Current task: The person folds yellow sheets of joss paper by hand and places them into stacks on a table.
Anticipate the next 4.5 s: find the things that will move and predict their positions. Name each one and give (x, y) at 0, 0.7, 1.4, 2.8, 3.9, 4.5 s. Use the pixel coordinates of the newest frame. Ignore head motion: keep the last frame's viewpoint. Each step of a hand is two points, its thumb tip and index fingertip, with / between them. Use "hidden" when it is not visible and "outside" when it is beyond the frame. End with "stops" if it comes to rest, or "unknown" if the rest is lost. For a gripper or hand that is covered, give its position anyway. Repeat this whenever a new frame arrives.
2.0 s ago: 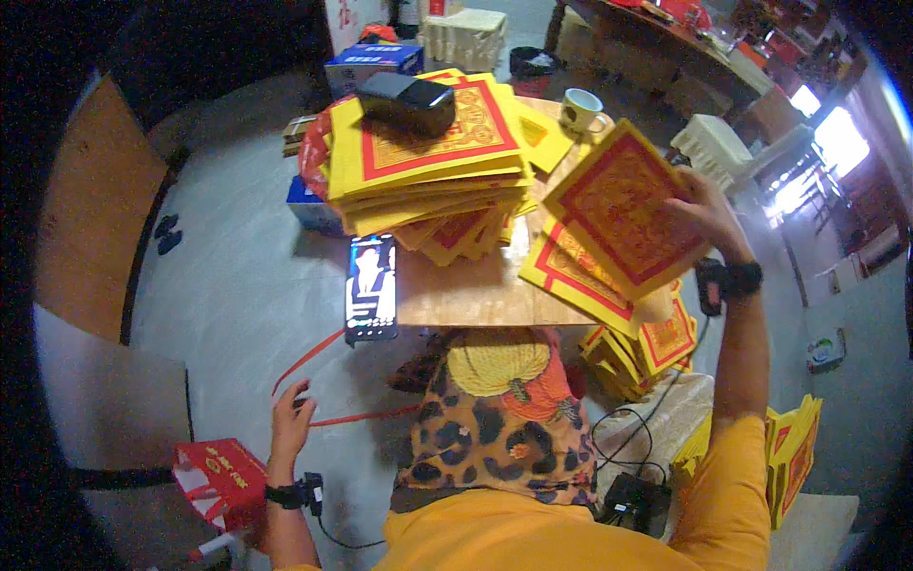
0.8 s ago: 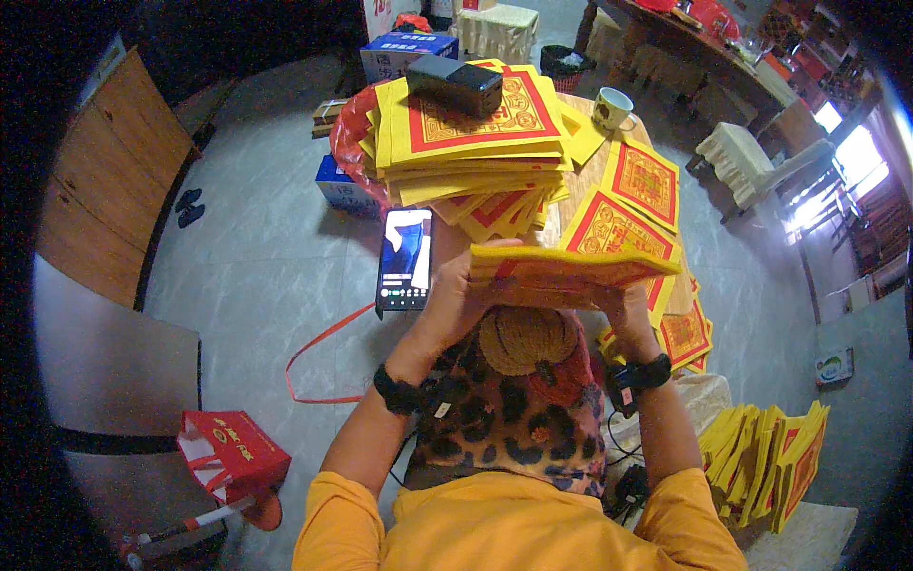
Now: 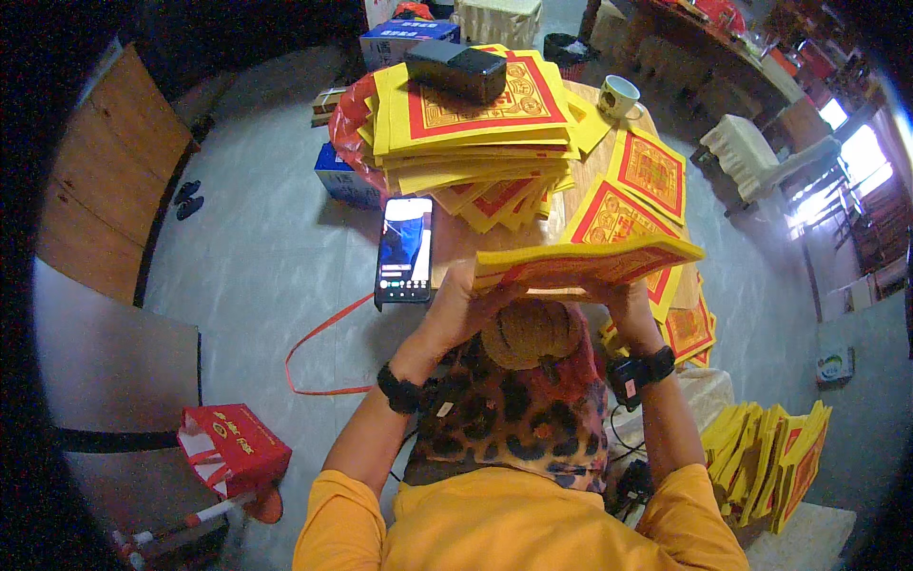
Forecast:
bundle of yellow joss paper with red and gold print: (585, 264) (393, 251) (556, 388) (526, 387) (528, 388) (531, 379)
thin red thread: hidden hidden hidden (513, 383) (528, 385) (535, 382)
left hand: (520, 291)/(522, 267) (358, 318)/(352, 295) (504, 411)/(513, 376) (508, 428)/(527, 405) (501, 357)/(514, 348) (524, 388)/(528, 364)
right hand: (589, 284)/(593, 249) (572, 345)/(572, 325) (566, 393)/(558, 378) (509, 477)/(503, 464) (544, 391)/(549, 390) (548, 383)/(549, 384)

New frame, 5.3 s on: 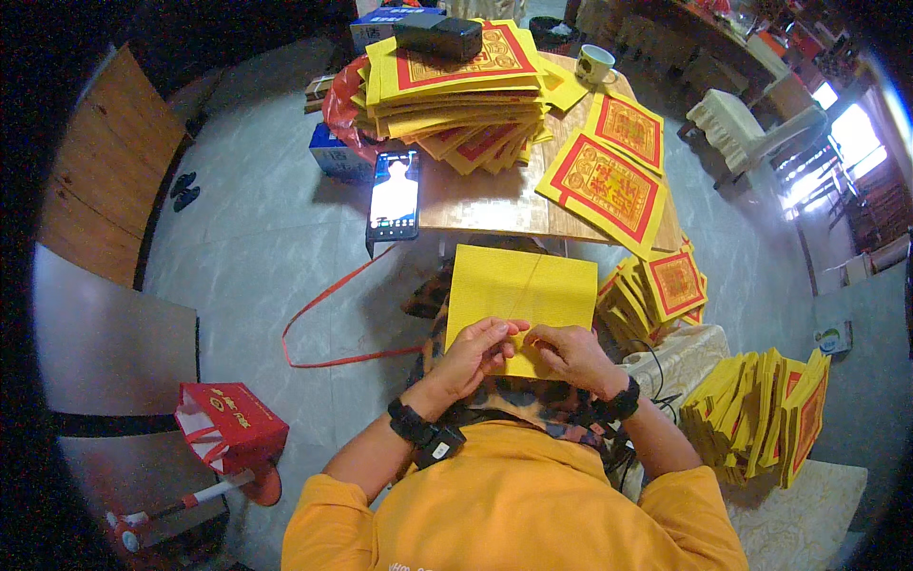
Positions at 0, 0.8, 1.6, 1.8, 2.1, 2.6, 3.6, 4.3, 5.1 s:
bundle of yellow joss paper with red and gold print: (521, 311) (520, 311) (509, 327) (509, 326) (510, 327) (512, 330) (509, 336) (506, 334) (504, 330)
thin red thread: (522, 330) (524, 343) (507, 339) (515, 329) (511, 324) (512, 334) (518, 339) (499, 351) (500, 346)
left hand: (506, 326)/(519, 330) (526, 338)/(518, 354) (494, 365)/(490, 383) (473, 395)/(471, 410) (495, 407)/(494, 405) (506, 340)/(504, 333) (513, 338)/(510, 328) (487, 357)/(483, 351) (497, 354)/(505, 341)
right hand: (539, 349)/(531, 343) (533, 368)/(522, 363) (519, 332)/(517, 331) (523, 323)/(521, 322) (522, 319)/(519, 316) (508, 350)/(509, 335) (501, 346)/(503, 341) (502, 343)/(508, 341) (515, 353)/(514, 349)

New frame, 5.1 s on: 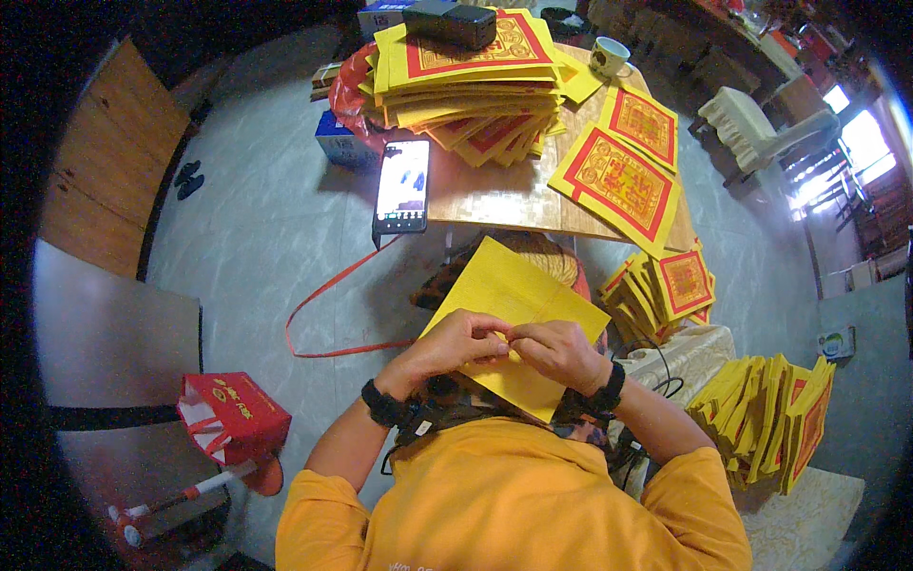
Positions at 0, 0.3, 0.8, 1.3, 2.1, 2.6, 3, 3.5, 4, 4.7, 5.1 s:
thin red thread: (509, 343) (506, 338) (502, 344) (517, 334) (506, 327) (514, 324) (508, 329) (514, 328) (514, 328) (513, 346) (506, 335)
left hand: (505, 350)/(514, 337) (496, 345)/(493, 341) (490, 346)/(485, 342) (514, 340)/(503, 331) (510, 344)/(511, 322) (513, 333)/(508, 323) (502, 326)/(498, 328) (493, 335)/(488, 337) (514, 331)/(511, 315) (507, 358)/(502, 351) (493, 342)/(494, 334)
right hand: (524, 351)/(523, 347) (523, 346)/(522, 342) (512, 339)/(515, 336) (508, 346)/(506, 339) (510, 325)/(506, 330) (509, 339)/(508, 328) (517, 330)/(518, 332) (526, 318)/(523, 315) (511, 339)/(510, 339) (516, 341)/(518, 337) (515, 350)/(515, 339)

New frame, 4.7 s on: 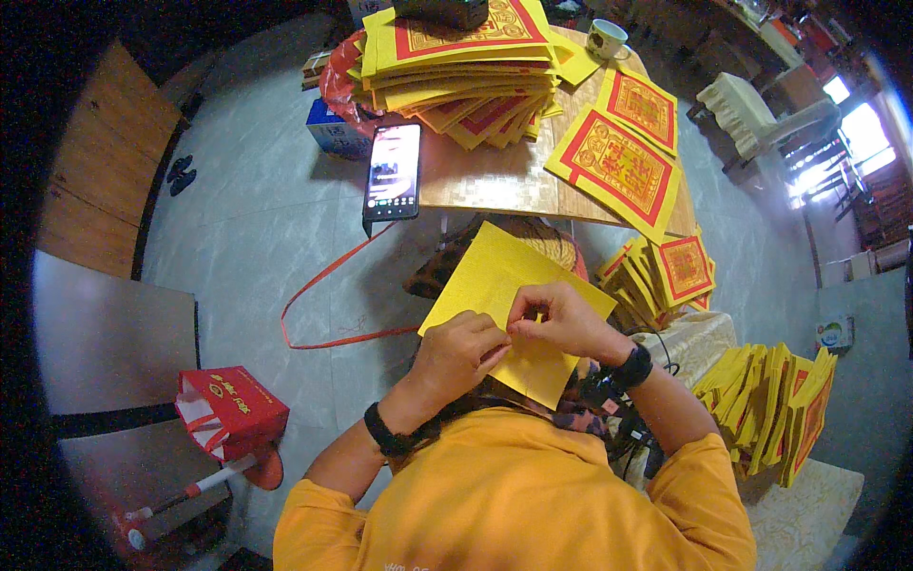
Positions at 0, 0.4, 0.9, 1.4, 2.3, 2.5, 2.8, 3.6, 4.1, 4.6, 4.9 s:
bundle of yellow joss paper with red and gold print: (516, 313) (517, 315) (522, 309) (519, 311) (508, 312) (511, 312) (518, 310) (511, 320) (500, 311) (486, 312) (485, 313)
thin red thread: (509, 335) (502, 325) (507, 312) (510, 318) (508, 323) (511, 322) (520, 315) (504, 336) (496, 321) (484, 311) (484, 312)
left hand: (503, 348)/(498, 340) (488, 332)/(489, 323) (502, 316)/(508, 312) (507, 328)/(500, 324) (449, 372)/(444, 364) (456, 381)/(456, 369) (431, 299)/(427, 280) (454, 310)/(461, 296) (443, 308)/(449, 291) (425, 308)/(429, 289) (406, 305)/(412, 290)
right hand: (512, 331)/(514, 326) (511, 339)/(511, 328) (519, 333)/(508, 322) (528, 326)/(520, 319) (565, 278)/(557, 261) (568, 268)/(569, 256) (576, 276)/(581, 270) (551, 284)/(555, 288) (563, 253)/(561, 240) (591, 298)/(593, 289) (595, 328)/(593, 314)

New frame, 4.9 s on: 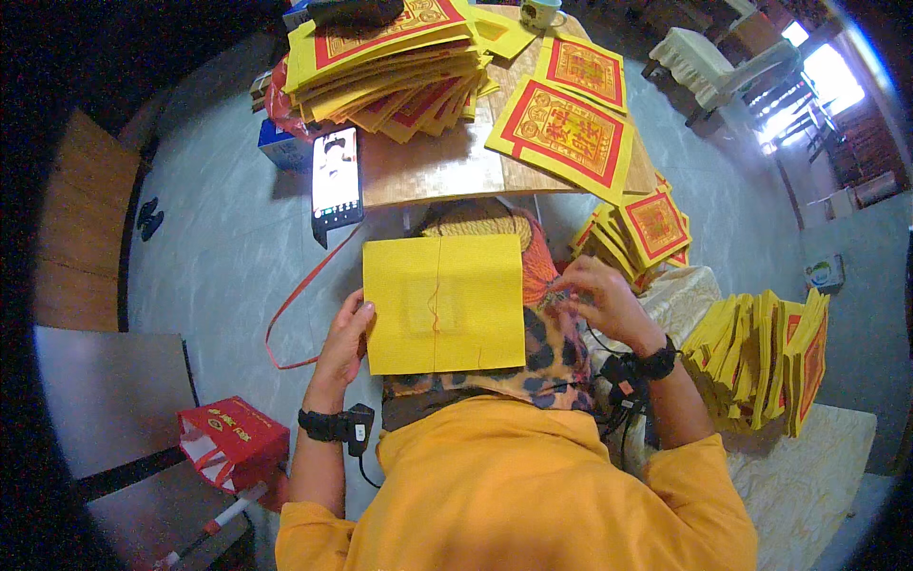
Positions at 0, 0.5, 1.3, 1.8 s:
bundle of yellow joss paper with red and gold print: (444, 304) (461, 310) stops
bundle of yellow joss paper with red and gold print: (562, 131) (562, 131) (562, 131) (544, 157)
thin red thread: (435, 304) (456, 315) stops
left hand: (372, 308)/(377, 292) (393, 389)/(391, 370) (380, 312)/(384, 295) (477, 262)/(481, 246)
right hand: (564, 302)/(560, 288) (559, 328)/(563, 324) (633, 186)/(632, 203) (587, 230)/(577, 235)

